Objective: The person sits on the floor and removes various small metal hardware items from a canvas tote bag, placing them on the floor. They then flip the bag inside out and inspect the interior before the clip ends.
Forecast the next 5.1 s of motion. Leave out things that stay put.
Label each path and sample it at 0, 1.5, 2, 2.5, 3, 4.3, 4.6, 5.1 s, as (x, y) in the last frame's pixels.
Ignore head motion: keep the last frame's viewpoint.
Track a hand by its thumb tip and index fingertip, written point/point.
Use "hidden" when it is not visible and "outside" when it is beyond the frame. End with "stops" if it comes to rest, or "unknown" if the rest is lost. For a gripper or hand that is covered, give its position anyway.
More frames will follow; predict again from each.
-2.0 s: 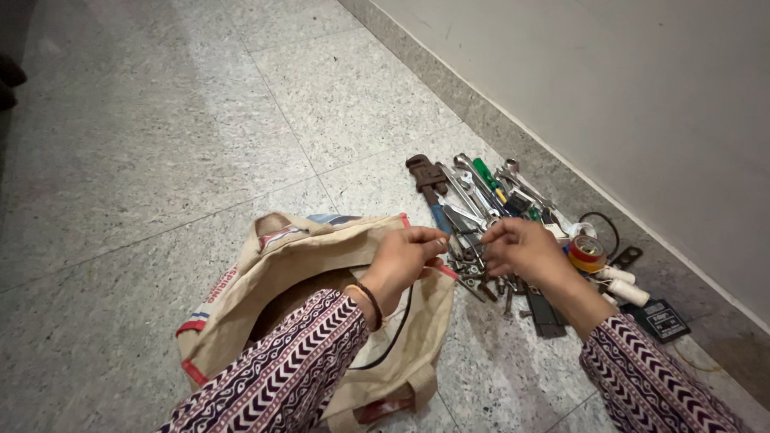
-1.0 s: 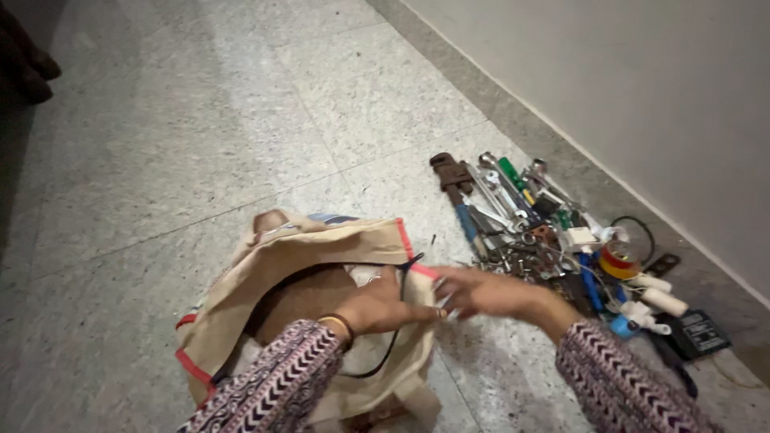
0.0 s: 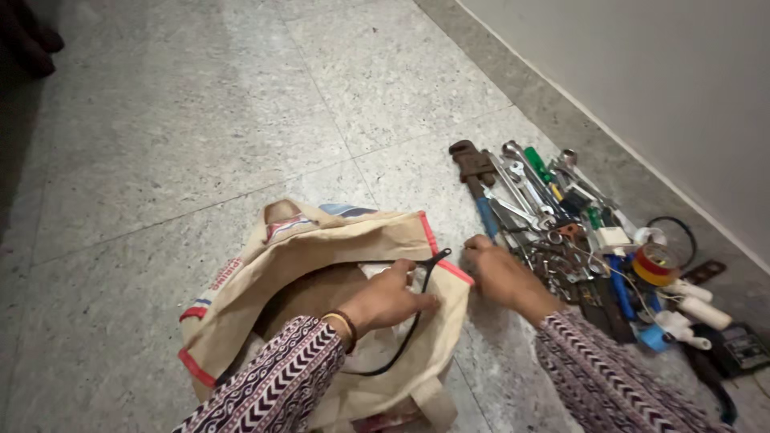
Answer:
beige canvas tote bag: (327, 313) (351, 322) (351, 324) (348, 325) (352, 324) stops
handful of small screws and nuts: hidden (325, 352) (325, 352) (325, 352) (325, 352) (333, 345) (337, 347) (344, 347)
left hand: (438, 302)/(413, 269) (299, 343)/(307, 331) (285, 345)/(284, 331) (300, 391)/(284, 324) (305, 386)/(290, 330) (314, 353)/(321, 310) (320, 353)/(327, 322) (338, 366)/(334, 318)
right hand: (475, 279)/(465, 265) (368, 343)/(359, 338) (371, 363)/(368, 333) (385, 341)/(372, 325) (383, 340)/(371, 332) (375, 345)/(370, 340) (374, 349)/(369, 336) (372, 353)/(367, 334)

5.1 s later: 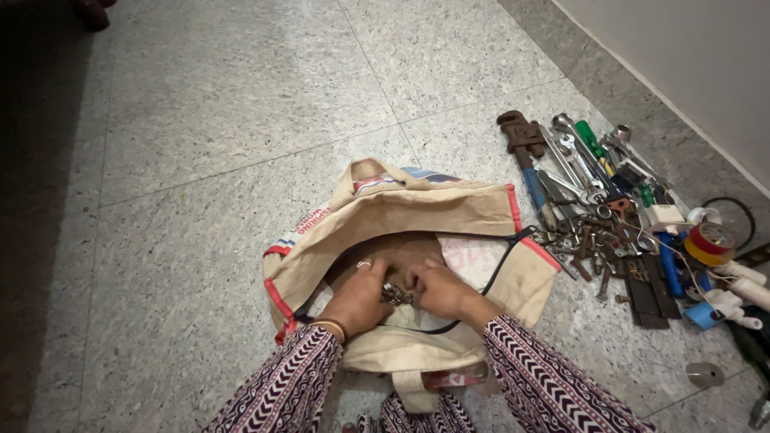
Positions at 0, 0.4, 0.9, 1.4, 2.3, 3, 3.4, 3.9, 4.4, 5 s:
handful of small screws and nuts: (395, 295) (395, 296) (396, 295) (396, 296) (399, 294) (401, 289) (402, 289) (403, 290) (403, 291) (407, 279)
left hand: (389, 311)/(385, 267) (388, 313)/(385, 281) (391, 304)/(387, 282) (390, 312)/(386, 283) (391, 300)/(390, 283) (396, 299)/(389, 280) (396, 293)/(393, 283) (402, 304)/(394, 283) (400, 299)/(397, 282) (405, 273)/(413, 268)
right hand: (418, 304)/(413, 286) (418, 298)/(411, 273) (408, 289)/(403, 276) (411, 309)/(410, 280) (408, 311)/(404, 286) (406, 297)/(406, 284) (410, 296)/(406, 281) (413, 291)/(412, 286) (415, 293)/(411, 287) (422, 277)/(420, 271)

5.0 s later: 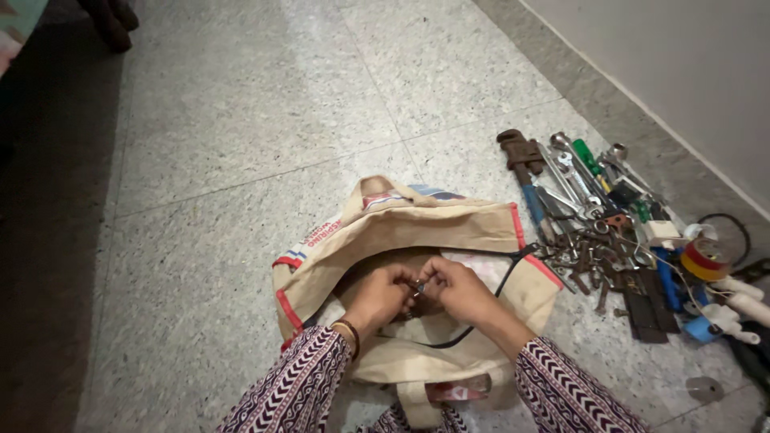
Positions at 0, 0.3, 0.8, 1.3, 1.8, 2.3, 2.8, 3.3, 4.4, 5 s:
handful of small screws and nuts: (413, 292) (418, 289) (440, 288) (484, 268) (512, 258) (517, 258) hidden hidden (504, 268) (505, 271)
small silver metal fitting: (419, 286) (425, 282) (452, 269) (504, 255) hidden hidden hidden hidden hidden hidden
left hand: (411, 285)/(418, 281) (411, 265)/(424, 280) (438, 259)/(452, 271) (492, 255)/(498, 260) (518, 245)/(526, 248) (518, 246)/(524, 251) (521, 243)/(528, 253) (513, 250)/(528, 256) (508, 246)/(527, 256) (503, 239)/(527, 259)
right hand: (427, 290)/(425, 284) (432, 288)/(429, 282) (460, 273)/(452, 268) (508, 264)/(511, 261) (622, 230)/(614, 230) (543, 252)/(534, 245) (556, 247)/(552, 241) (621, 227)/(610, 223) (552, 240)/(551, 239) (564, 246)/(556, 237)

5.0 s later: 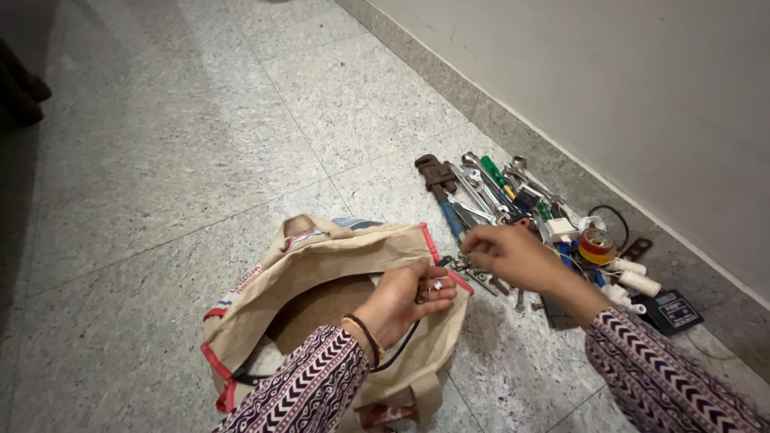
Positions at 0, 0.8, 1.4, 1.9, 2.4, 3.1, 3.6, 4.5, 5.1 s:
handful of small screws and nuts: (428, 289) (418, 293) (416, 291) (413, 285) (416, 283) (420, 261) (472, 234) (489, 243) (493, 249)
left hand: (422, 259)/(447, 275) (423, 282)/(442, 275) (406, 257)/(438, 273) (398, 249)/(430, 269) (400, 251)/(427, 271) (427, 248)/(435, 260) (467, 223)/(479, 230) (489, 236)/(487, 239) (493, 230)/(493, 231)
right hand: (473, 258)/(467, 251) (452, 269)/(459, 262) (443, 278)/(438, 269) (414, 303)/(404, 266) (414, 301)/(411, 280) (428, 262)/(431, 253) (500, 238)/(501, 232) (514, 243)/(511, 239) (517, 244)/(514, 241)

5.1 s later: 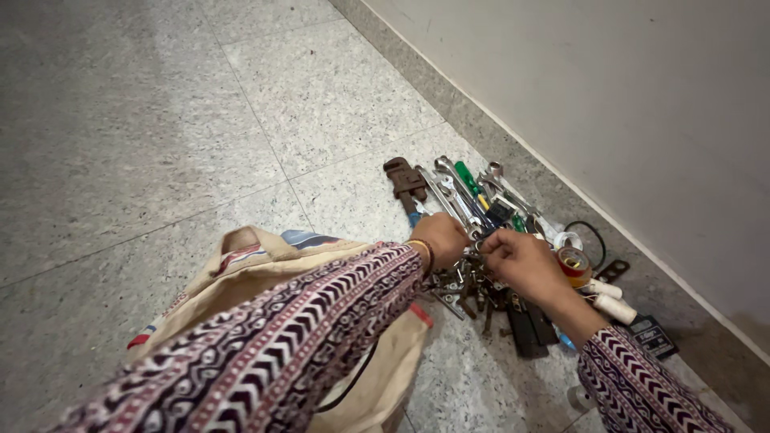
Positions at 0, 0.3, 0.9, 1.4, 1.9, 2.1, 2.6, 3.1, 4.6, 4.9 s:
small metal bolt: hidden hidden hidden hidden hidden hidden (325, 355) (313, 351) (460, 245) hidden
left hand: (465, 242)/(465, 243) (421, 246)/(415, 254) (274, 352)/(274, 349) (273, 389)/(275, 369) (272, 392)/(270, 359) (275, 394)/(271, 359) (303, 367)/(303, 353) (298, 356)/(299, 351) (354, 278)/(355, 277) (345, 280)/(347, 280)
right hand: (489, 260)/(486, 256) (466, 260)/(461, 256) (329, 341)/(328, 331) (327, 358)/(327, 346) (330, 356)/(327, 354) (336, 357)/(333, 360) (331, 355)/(333, 352) (319, 352)/(321, 351) (466, 248)/(463, 242) (424, 243)/(419, 239)

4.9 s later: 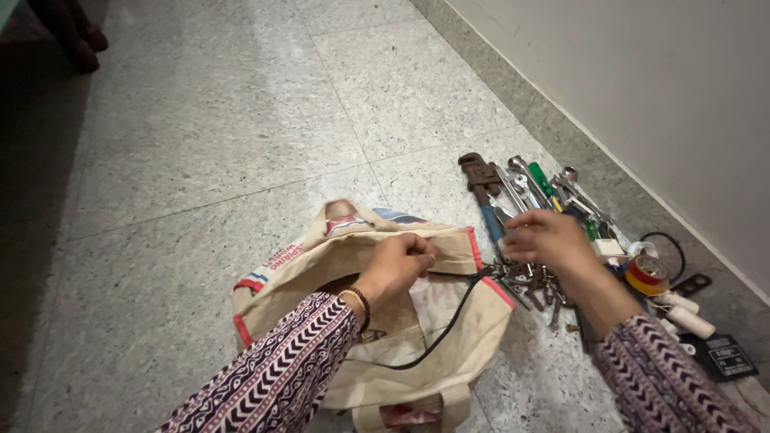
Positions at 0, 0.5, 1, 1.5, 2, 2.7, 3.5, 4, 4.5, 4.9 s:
left hand: (432, 258)/(432, 259) (349, 322)/(344, 318) (347, 339)/(346, 336) (351, 362)/(345, 340) (359, 366)/(340, 343) (357, 364)/(341, 345) (354, 356)/(343, 344) (357, 365)/(344, 349) (354, 350)/(341, 344) (355, 320)/(352, 318)
right hand: (514, 232)/(507, 228) (398, 322)/(393, 316) (388, 340)/(390, 330) (387, 342)/(389, 331) (387, 344)/(388, 334) (390, 310)/(392, 319) (397, 299)/(390, 295) (387, 327)/(389, 322) (387, 333)/(387, 332) (397, 327)/(393, 321)

